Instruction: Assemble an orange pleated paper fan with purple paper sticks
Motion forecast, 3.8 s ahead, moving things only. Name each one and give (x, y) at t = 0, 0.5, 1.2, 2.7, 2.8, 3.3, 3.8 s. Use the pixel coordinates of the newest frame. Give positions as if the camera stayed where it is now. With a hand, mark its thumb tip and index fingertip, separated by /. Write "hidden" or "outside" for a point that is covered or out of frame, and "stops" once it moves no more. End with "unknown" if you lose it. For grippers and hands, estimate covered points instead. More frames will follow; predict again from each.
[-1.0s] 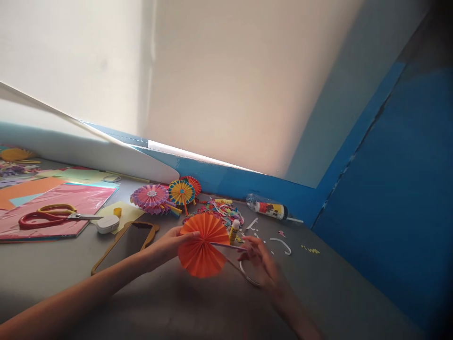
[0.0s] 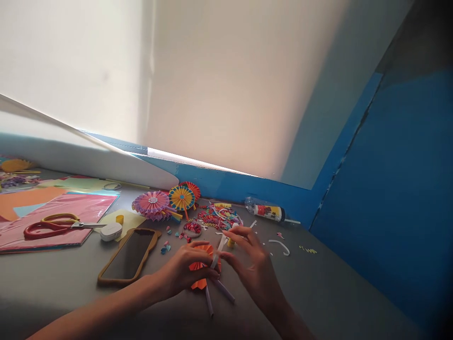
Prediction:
orange pleated paper fan with purple sticks: (202, 264) (202, 264) (202, 264) (202, 264) (202, 264) (202, 264) (196, 250)
thin white tape roll: (220, 249) (207, 242) (205, 249) (183, 221) (197, 228) (249, 249) (261, 271)
left hand: (219, 274)/(219, 281) (212, 267)/(213, 268) (212, 272)/(208, 276) (192, 225)/(192, 237) (200, 236)/(200, 244) (217, 306)/(215, 261) (197, 287)/(194, 265)
right hand: (226, 248)/(224, 232) (218, 254)/(214, 238) (218, 257)/(217, 253) (226, 271)/(212, 268) (231, 261)/(223, 245) (250, 258)/(241, 236) (222, 259)/(211, 262)

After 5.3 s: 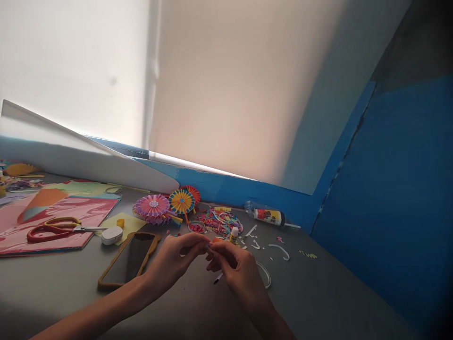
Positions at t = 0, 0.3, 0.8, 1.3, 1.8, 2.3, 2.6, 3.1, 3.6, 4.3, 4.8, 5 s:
orange pleated paper fan with purple sticks: (219, 248) (219, 242) (221, 243) (214, 251) (223, 259) (220, 253) (209, 256) (222, 270) (206, 259) (214, 258) stops
left hand: (205, 244)/(210, 246) (201, 246)/(209, 242) (202, 252)/(207, 251) (202, 259)/(202, 260) (200, 263)/(202, 271) (201, 259)/(204, 265) (194, 251)/(195, 255) (207, 268)/(206, 262) (210, 230)/(204, 219) (211, 243)/(203, 237) (211, 247)/(212, 241) (212, 248)/(213, 251)
right hand: (211, 248)/(206, 251) (209, 248)/(211, 250) (207, 254)/(208, 255) (210, 261)/(206, 265) (204, 265)/(200, 268) (208, 269)/(200, 274) (212, 269)/(201, 261) (229, 248)/(224, 237) (213, 249)/(233, 210) (217, 240)/(242, 213) (220, 240)/(242, 213) (217, 242)/(236, 215)

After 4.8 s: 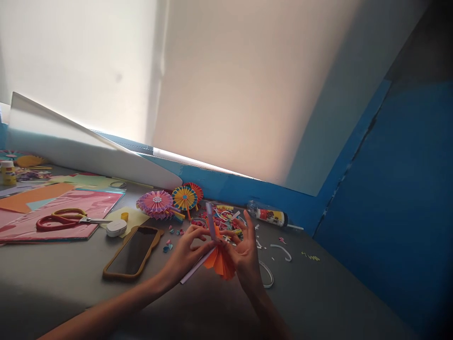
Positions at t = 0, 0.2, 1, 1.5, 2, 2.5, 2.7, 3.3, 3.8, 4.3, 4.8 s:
orange pleated paper fan with purple sticks: (220, 255) (218, 253) (219, 260) (221, 260) (220, 261) (223, 252) (214, 240) (212, 240) (209, 237) (210, 239) (208, 233)
left hand: (214, 244)/(215, 238) (215, 244)/(216, 247) (214, 247)/(219, 248) (216, 250)/(221, 250) (216, 249)/(218, 249) (214, 241)/(219, 248) (211, 235)/(213, 240) (210, 236)/(211, 237) (211, 239)/(210, 244) (212, 240)/(213, 241) (211, 236)/(211, 233)
right hand: (223, 237)/(246, 211) (221, 238)/(240, 213) (213, 240)/(212, 246) (214, 243)/(211, 247) (217, 241)/(213, 239) (236, 238)/(218, 237) (218, 244)/(210, 250) (223, 248)/(210, 232) (217, 250)/(208, 234) (215, 247)/(210, 234) (218, 244)/(211, 230)

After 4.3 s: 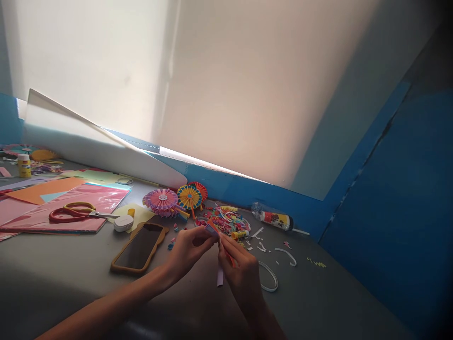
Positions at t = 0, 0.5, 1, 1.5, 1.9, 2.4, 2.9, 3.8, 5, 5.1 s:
orange pleated paper fan with purple sticks: (216, 239) (214, 233) (213, 232) (212, 233) (211, 234) (215, 233) (221, 235) (221, 232) (215, 259) (211, 260)
left hand: (218, 240)/(219, 241) (217, 236)/(217, 233) (217, 236)/(215, 234) (215, 237)/(214, 236) (215, 238)/(214, 237) (216, 237)/(212, 237) (217, 237)/(211, 239) (215, 238)/(210, 238) (212, 230)/(214, 232) (211, 229)/(213, 232)
right hand: (221, 247)/(215, 234) (223, 244)/(217, 230) (223, 248)/(213, 232) (221, 249)/(213, 233) (219, 246)/(211, 235) (220, 246)/(213, 233) (220, 245)/(216, 238) (222, 243)/(216, 237) (219, 237)/(209, 222) (220, 236)/(210, 221)

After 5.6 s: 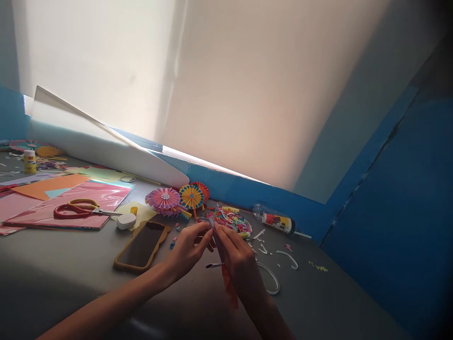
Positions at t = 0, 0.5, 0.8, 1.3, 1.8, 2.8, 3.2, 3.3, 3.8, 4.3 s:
orange pleated paper fan with purple sticks: (226, 269) (220, 268) (219, 268) (219, 268) (221, 261) (211, 258) (211, 260) (209, 260) (208, 259) (211, 237)
left hand: (216, 230)/(217, 239) (213, 234)/(213, 248) (214, 236)/(215, 247) (216, 236)/(215, 247) (215, 230)/(217, 235) (219, 234)/(227, 235) (222, 240)/(225, 240) (222, 240)/(225, 240) (223, 241)/(226, 239) (215, 230)/(201, 202)
right hand: (219, 241)/(212, 223) (227, 242)/(213, 227) (227, 244)/(213, 227) (230, 243)/(215, 228) (260, 230)/(252, 225) (225, 235)/(226, 232) (225, 236)/(229, 233) (226, 235)/(231, 232) (225, 233)/(230, 228) (247, 239)/(246, 237)

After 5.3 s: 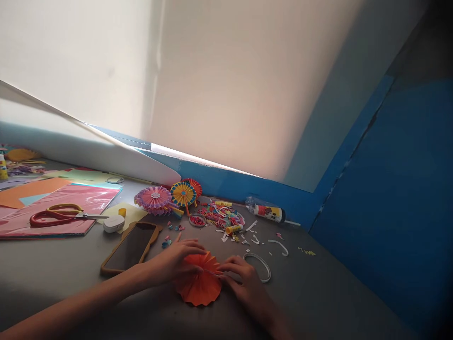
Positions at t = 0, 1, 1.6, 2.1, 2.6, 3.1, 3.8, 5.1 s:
left hand: (202, 272)/(211, 256) (202, 282)/(214, 257) (204, 280)/(216, 256) (203, 280)/(216, 256) (203, 277)/(216, 259) (210, 272)/(224, 262) (204, 258)/(212, 254) (203, 268)/(204, 270)
right hand: (220, 273)/(215, 273) (216, 273)/(213, 280) (222, 277)/(221, 283) (230, 279)/(228, 285) (235, 280)/(234, 288) (231, 274)/(225, 278) (228, 273)/(228, 280) (220, 274)/(214, 266)

